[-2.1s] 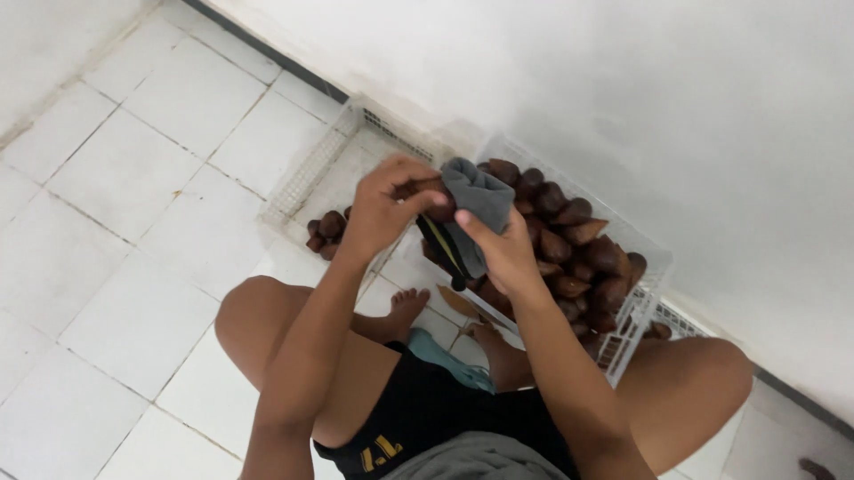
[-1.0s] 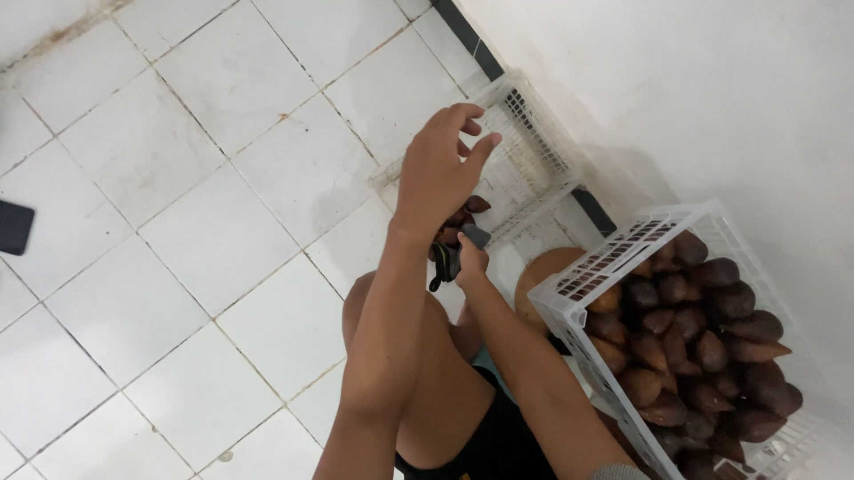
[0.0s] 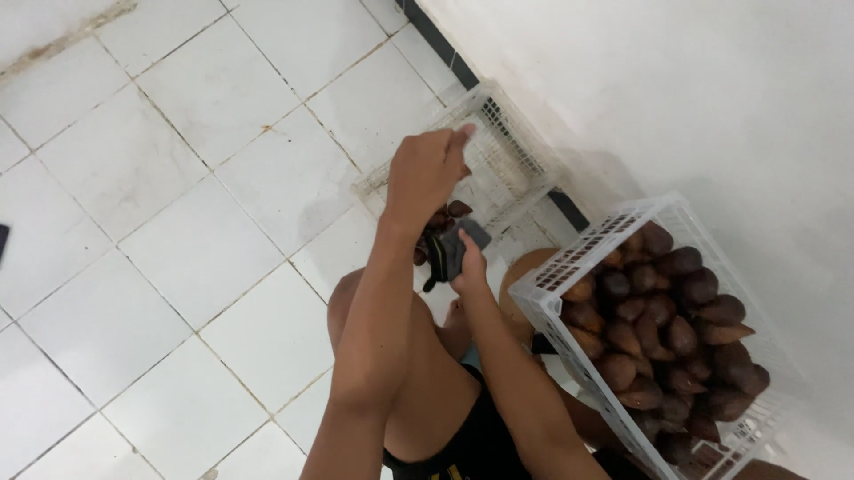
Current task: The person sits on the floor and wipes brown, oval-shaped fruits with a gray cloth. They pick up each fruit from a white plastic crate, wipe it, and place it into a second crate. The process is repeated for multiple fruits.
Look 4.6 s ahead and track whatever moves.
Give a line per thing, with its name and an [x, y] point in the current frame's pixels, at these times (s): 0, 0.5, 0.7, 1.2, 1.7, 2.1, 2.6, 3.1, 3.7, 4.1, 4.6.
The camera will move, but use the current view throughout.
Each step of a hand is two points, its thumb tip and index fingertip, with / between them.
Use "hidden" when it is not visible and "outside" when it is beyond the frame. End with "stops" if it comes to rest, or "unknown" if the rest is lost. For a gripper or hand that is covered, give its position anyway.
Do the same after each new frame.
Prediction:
gray cloth with black and yellow trim: [454, 247] [626, 239] [687, 283] [813, 391] [838, 437] [822, 424] [836, 458] [845, 466] [836, 456] [801, 418] [804, 422]
brown oval fruit: [722, 333] [722, 333] [722, 333] [722, 333] [722, 333] [722, 333] hidden hidden [766, 370] [798, 405] [789, 401]
left hand: [469, 134]/[460, 173] [444, 135]/[445, 166] [495, 183]/[426, 103] [539, 222]/[506, 159] [613, 295]/[629, 288] [665, 351]/[672, 332] [747, 347]/[740, 339] [730, 331]/[720, 340] [760, 350]/[774, 339] [791, 416]/[803, 386] [787, 413]/[787, 379]
right hand: [458, 229]/[451, 237] [649, 218]/[647, 191] [715, 266]/[714, 253] [828, 372]/[834, 362] outside outside/[839, 403] outside outside outside [844, 440]/[812, 387] outside/[827, 393]

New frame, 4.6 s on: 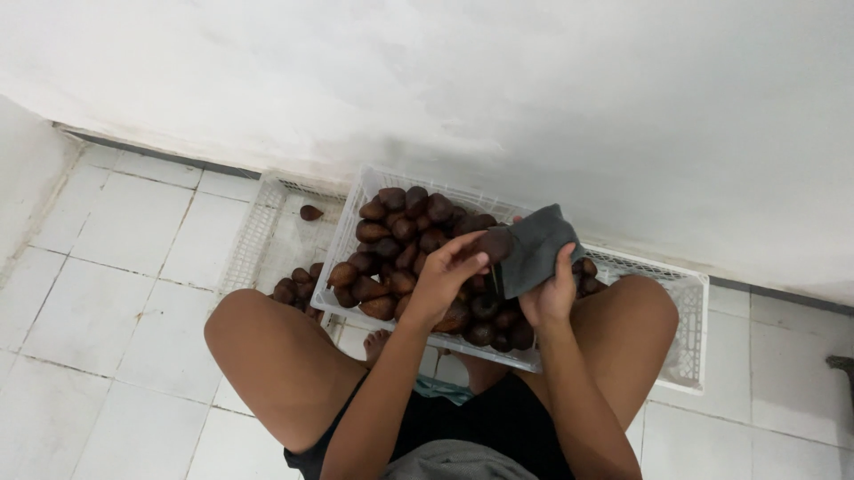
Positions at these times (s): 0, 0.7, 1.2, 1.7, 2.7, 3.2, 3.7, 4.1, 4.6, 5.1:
gray cloth with black and yellow trim: [535, 249] [514, 260] [488, 267] [516, 251] [494, 260] [499, 266] [491, 268] [506, 260] [499, 265] [508, 283]
brown oval fruit: [491, 245] [488, 278] [481, 273] [474, 267] [480, 279] [487, 287] [471, 291] [462, 270] [474, 275] [489, 293]
left hand: [487, 255]/[486, 231] [500, 280]/[499, 265] [486, 275]/[487, 261] [474, 269]/[467, 270] [486, 288]/[479, 275] [489, 296]/[487, 281] [487, 290]/[477, 282] [470, 279]/[456, 262] [480, 280]/[467, 264] [490, 305]/[486, 285]
right hand: [573, 240]/[538, 217] [501, 256]/[499, 243] [484, 281]/[481, 245] [530, 266]/[522, 218] [506, 231]/[487, 239] [515, 249]/[496, 245] [491, 261]/[484, 251] [527, 233]/[505, 228] [518, 255]/[498, 242] [530, 261]/[501, 254]

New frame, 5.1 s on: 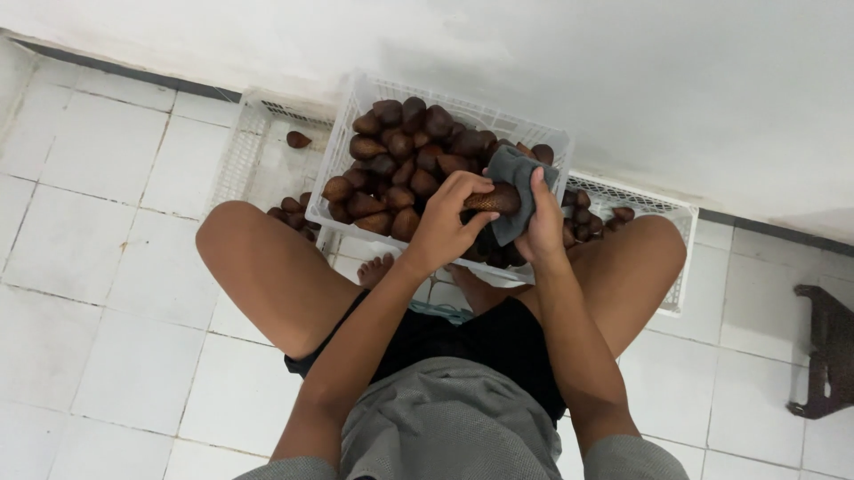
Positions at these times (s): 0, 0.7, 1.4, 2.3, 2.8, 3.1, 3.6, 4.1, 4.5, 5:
gray cloth with black and yellow trim: [514, 191] [507, 183] [508, 185] [504, 185] [503, 176] [511, 179] [515, 174] [503, 184] [504, 183] [492, 166]
brown oval fruit: [495, 199] [487, 196] [488, 198] [485, 198] [477, 182] [491, 196] [494, 195] [481, 200] [483, 189] [463, 173]
left hand: [496, 211]/[493, 189] [488, 208]/[486, 187] [490, 209]/[490, 188] [486, 210]/[485, 188] [480, 187]/[469, 171] [491, 202]/[481, 186] [501, 196]/[493, 198] [492, 201]/[484, 197] [481, 198]/[481, 188] [469, 190]/[476, 162]
right hand: [539, 165]/[508, 161] [532, 157]/[501, 154] [535, 158]/[498, 156] [532, 158]/[494, 156] [525, 159]/[495, 154] [526, 157]/[495, 151] [506, 167]/[507, 167] [496, 166]/[495, 165] [507, 153]/[503, 159] [484, 138]/[477, 140]

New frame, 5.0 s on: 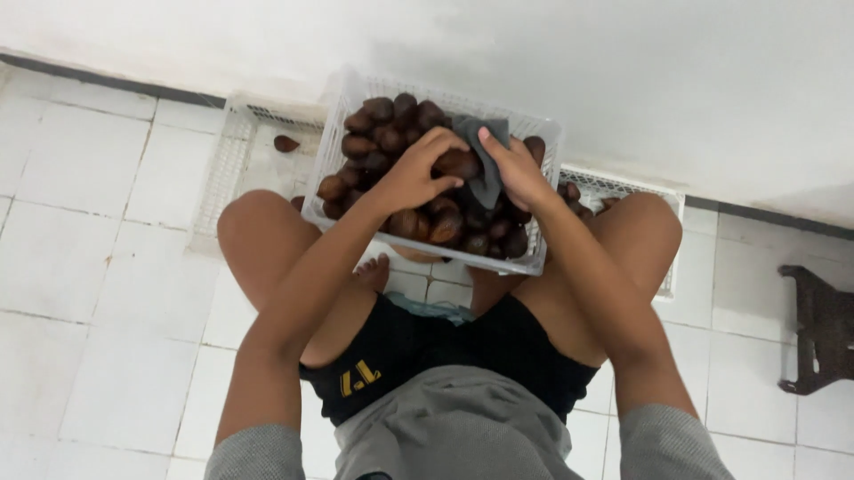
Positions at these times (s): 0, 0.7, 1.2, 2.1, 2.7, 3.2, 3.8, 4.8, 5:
gray cloth with black and yellow trim: [484, 156] [538, 159] [544, 152] [528, 153] [521, 163] [530, 160] [532, 162] [434, 181] [444, 166]
brown oval fruit: [456, 164] [422, 136] [405, 132] [422, 166] [421, 161] [413, 168] [416, 166] [425, 184] [427, 187]
left hand: [463, 181]/[469, 152] [429, 151]/[416, 121] [407, 149]/[394, 121] [429, 183]/[416, 155] [425, 178]/[412, 148] [416, 184]/[404, 157] [419, 181]/[407, 154] [442, 196]/[438, 173] [447, 191]/[441, 164]
right hand: [476, 128]/[468, 131] [565, 125]/[541, 136] [580, 112]/[542, 117] [563, 119]/[524, 120] [556, 127]/[519, 127] [567, 127]/[521, 123] [566, 124]/[522, 126] [427, 202]/[428, 152] [434, 162]/[436, 149]

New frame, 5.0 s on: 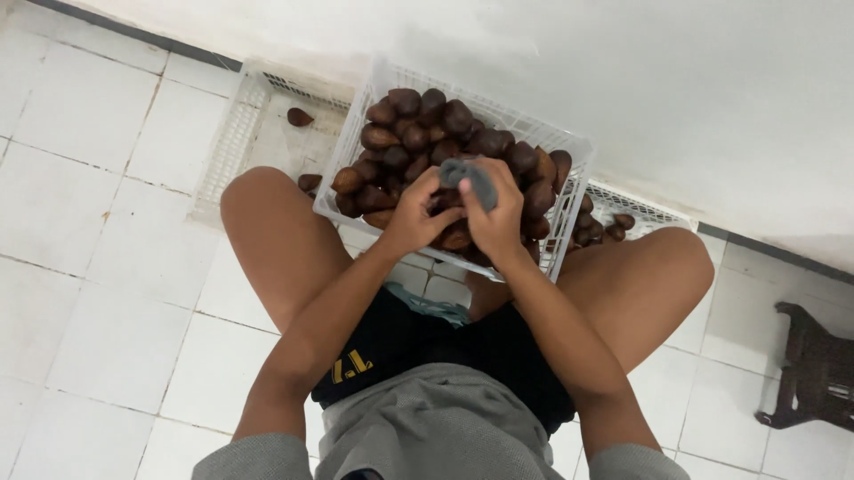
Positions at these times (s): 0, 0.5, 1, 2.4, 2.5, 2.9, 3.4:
gray cloth with black and yellow trim: [470, 183] [466, 182] [497, 160] [506, 160] [496, 162] [490, 179] [464, 194]
brown oval fruit: [448, 200] [455, 187] [462, 174] [464, 168] [458, 175] [470, 174] hidden
left hand: [468, 207]/[467, 178] [455, 185]/[452, 172] [467, 186]/[455, 167] [472, 184]/[463, 165] [471, 186]/[461, 167] [474, 189]/[474, 169] [451, 226]/[458, 192]
right hand: [461, 178]/[463, 163] [454, 197]/[460, 149] [523, 136]/[513, 145] [529, 137]/[520, 136] [499, 172]/[499, 131] [513, 147]/[485, 155] [451, 222]/[451, 189]

